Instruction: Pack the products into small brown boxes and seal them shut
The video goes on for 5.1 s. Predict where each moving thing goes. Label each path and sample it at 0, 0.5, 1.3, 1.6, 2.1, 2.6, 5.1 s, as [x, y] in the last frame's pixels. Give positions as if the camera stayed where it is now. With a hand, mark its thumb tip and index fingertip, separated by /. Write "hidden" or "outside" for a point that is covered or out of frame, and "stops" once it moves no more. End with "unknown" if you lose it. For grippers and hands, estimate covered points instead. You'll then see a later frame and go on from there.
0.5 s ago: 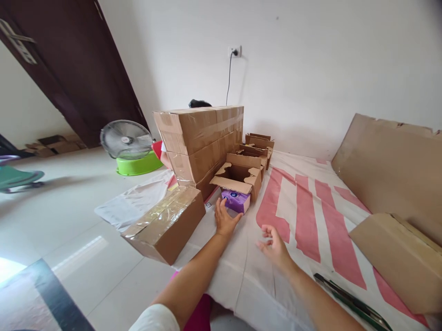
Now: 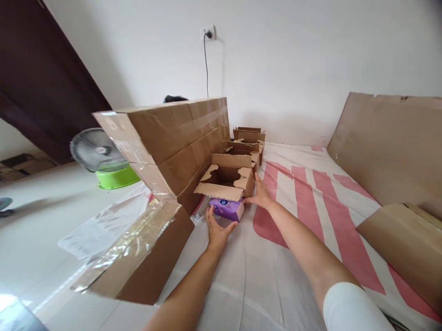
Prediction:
purple tissue pack: [223, 210] [216, 212] [225, 198] stops
small taped brown box: [138, 250] [138, 250] [138, 250] [138, 250] [138, 250] [144, 258] [299, 306]

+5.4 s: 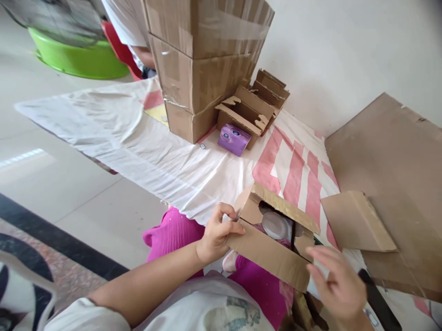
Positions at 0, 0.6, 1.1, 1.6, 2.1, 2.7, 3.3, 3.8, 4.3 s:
small taped brown box: [275, 235] [273, 223] [276, 228] [270, 225] [270, 225] [274, 222] [273, 225] [274, 220] [252, 181]
pink wet wipes pack: [275, 226] [270, 225] [276, 228] [284, 236] [276, 235] [273, 224] [269, 220] [269, 221] hidden
left hand: [244, 232]/[244, 233] [229, 229]/[242, 230] [235, 241]/[243, 231] [275, 229]/[264, 219] [254, 235]/[248, 210] [248, 234]/[261, 191] [239, 239]/[264, 194] [244, 237]/[266, 188] [215, 192]/[233, 152]
right hand: [309, 260]/[306, 246] [286, 233]/[296, 200] [287, 253]/[299, 207] [284, 246]/[295, 204] [284, 250]/[297, 206] [295, 234]/[292, 213] [282, 231]/[271, 211] [274, 234]/[268, 208] unknown

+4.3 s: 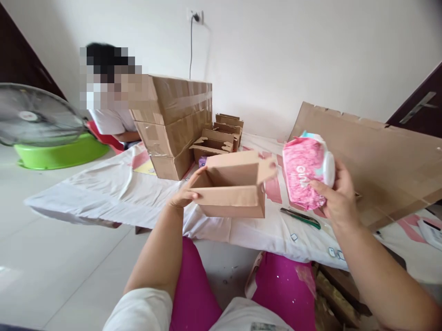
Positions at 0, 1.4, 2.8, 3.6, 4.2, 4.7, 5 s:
small taped brown box: [231, 187] hidden [205, 181] [202, 170] [205, 167] stops
pink wet wipes pack: hidden [270, 228] [256, 222] [256, 223] [259, 225] [265, 221] [281, 171]

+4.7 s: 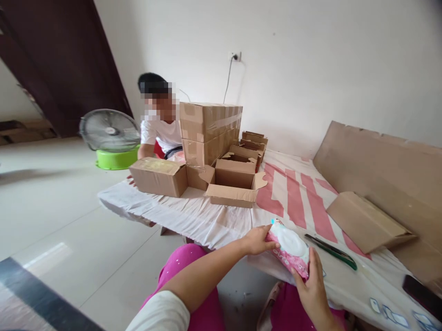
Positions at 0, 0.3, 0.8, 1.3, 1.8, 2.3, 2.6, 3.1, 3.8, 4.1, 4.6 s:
small taped brown box: [233, 184] [233, 184] [233, 184] [233, 184] [233, 184] [233, 184] [233, 184] [239, 177] [244, 166] stops
pink wet wipes pack: [289, 247] [309, 194] [267, 231] [264, 227] [232, 215] [229, 207] [230, 204] [229, 202] [236, 184] stops
small taped brown box: [159, 177] [159, 177] [159, 177] [159, 177] [159, 177] [159, 177] [159, 177] [159, 177] [159, 177] [159, 177] [221, 201]
left hand: [281, 249]/[277, 228] [302, 203]/[296, 194] [258, 222]/[249, 213] [258, 236]/[249, 220] [216, 215]/[216, 215] [232, 221]/[224, 212] [234, 218]/[226, 211] [235, 215]/[228, 208] [246, 220]/[243, 211] [219, 200]/[217, 193] unknown
right hand: [296, 267]/[312, 249] [318, 210]/[329, 193] [276, 244]/[282, 226] [270, 238]/[282, 222] [268, 241]/[274, 228] [268, 244]/[267, 235] [268, 244]/[266, 238] [265, 245]/[264, 242] [266, 244]/[264, 244] [266, 244]/[265, 245] [266, 238]/[267, 230]

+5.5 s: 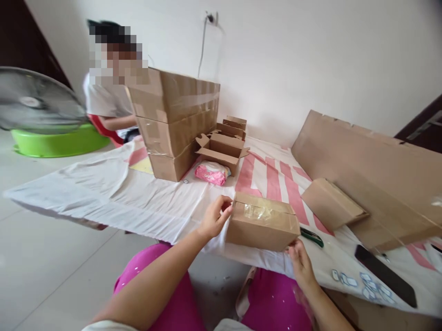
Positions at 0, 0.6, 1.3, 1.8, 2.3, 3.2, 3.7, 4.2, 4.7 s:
green utility knife: [311, 237] [301, 226] [241, 204] [290, 222] [285, 207] [266, 210] [278, 212] [277, 213] [314, 216]
left hand: [230, 207]/[231, 205] [239, 223]/[241, 213] [239, 224]/[241, 213] [240, 223]/[241, 213] [233, 215]/[234, 204] [236, 212]/[234, 211] [236, 211]/[235, 209] [236, 211]/[238, 209] [236, 217]/[241, 217]
right hand: [290, 246]/[285, 238] [301, 227]/[299, 220] [257, 205]/[243, 199] [309, 219]/[290, 219] [301, 208]/[284, 203] [285, 209]/[268, 211] [296, 211]/[281, 211] [293, 213]/[281, 216] [316, 223]/[310, 211]

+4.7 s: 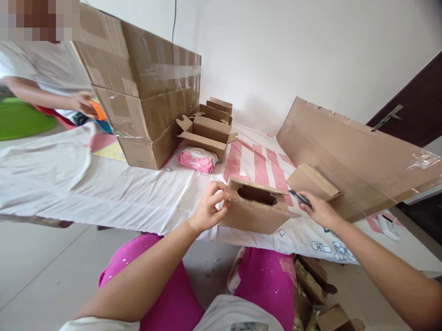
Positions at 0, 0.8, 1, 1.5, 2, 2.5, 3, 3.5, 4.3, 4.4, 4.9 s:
small taped brown box: [258, 206] [250, 206] stops
left hand: [230, 202]/[234, 202] [215, 188]/[219, 186] [216, 192]/[220, 191] [219, 204]/[221, 199] [221, 208]/[222, 200] [220, 210]/[219, 202] [223, 208]/[222, 200] [217, 213]/[222, 204] [222, 208]/[223, 200] [222, 208]/[223, 201] [218, 199]/[216, 200]
right hand: [302, 204]/[297, 193] [256, 226]/[252, 208] [255, 224]/[255, 222] [255, 221]/[256, 214] [255, 221]/[255, 214] stops

